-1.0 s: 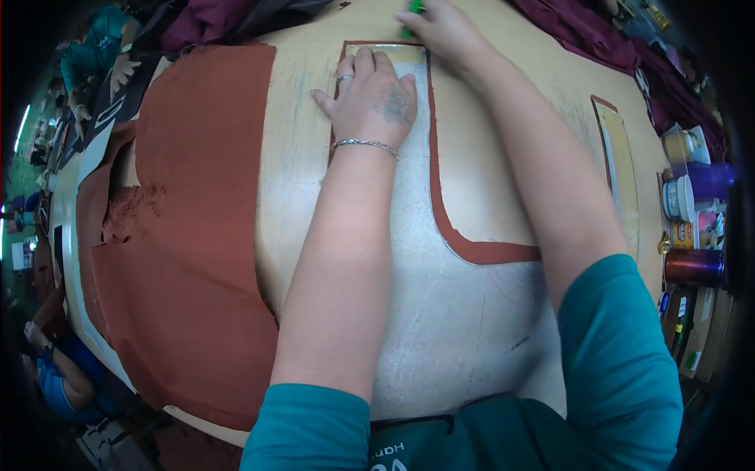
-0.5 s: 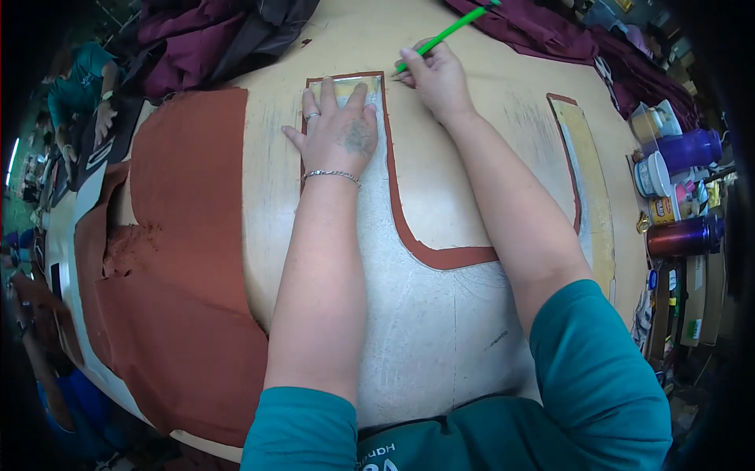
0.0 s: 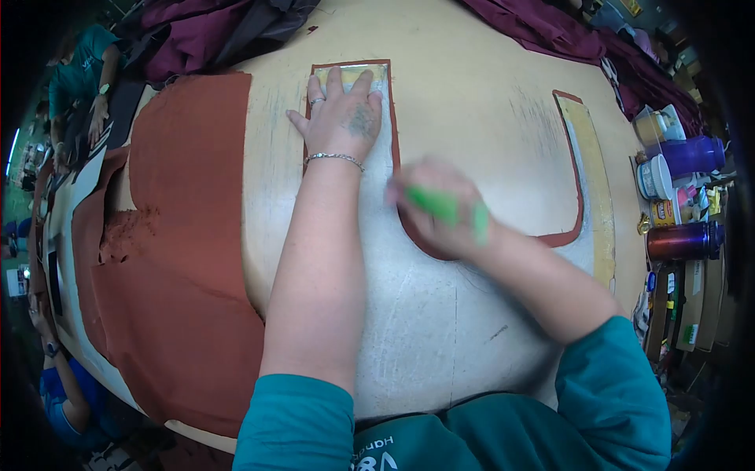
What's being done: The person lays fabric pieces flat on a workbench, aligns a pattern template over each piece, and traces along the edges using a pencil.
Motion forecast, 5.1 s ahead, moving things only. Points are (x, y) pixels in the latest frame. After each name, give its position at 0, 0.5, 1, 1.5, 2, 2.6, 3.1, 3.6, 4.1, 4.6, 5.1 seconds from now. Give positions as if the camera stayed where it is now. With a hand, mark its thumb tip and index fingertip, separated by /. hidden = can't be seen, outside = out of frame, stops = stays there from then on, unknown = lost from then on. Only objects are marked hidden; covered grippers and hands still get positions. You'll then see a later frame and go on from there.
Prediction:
green pencil: (439, 206) (446, 32) (440, 220) (455, 33) (439, 106) (566, 239) (618, 182) (642, 141) (605, 136) (606, 136) (625, 199)
left hand: (372, 97)/(364, 75) (374, 96)/(364, 74) (373, 95)/(363, 74) (374, 96)/(362, 74) (372, 96)/(361, 74) (522, 288)/(522, 278) (542, 354)/(557, 317) (543, 349)/(554, 315) (574, 171)/(570, 143) (590, 246)/(597, 211) (584, 328)/(596, 293)
right hand: (403, 201)/(401, 191) (402, 49)/(405, 53) (401, 224)/(402, 211) (408, 49)/(411, 52) (392, 145)/(399, 134) (517, 254)/(518, 248) (594, 200)/(592, 198) (625, 145)/(620, 144) (603, 164)/(599, 158) (604, 166)/(601, 160) (602, 203)/(587, 209)

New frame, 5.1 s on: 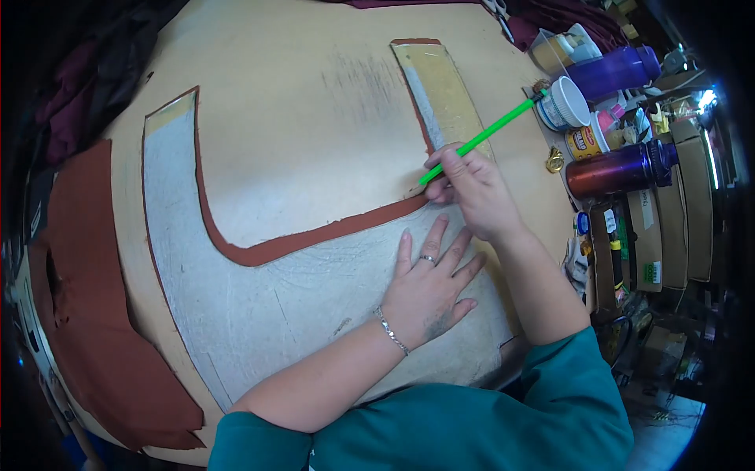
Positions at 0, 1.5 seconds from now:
green pencil: (481, 138) (341, 170)
left hand: (471, 303)/(479, 259) (475, 300)/(477, 243)
right hand: (442, 152)/(428, 165) (302, 226)/(313, 217)

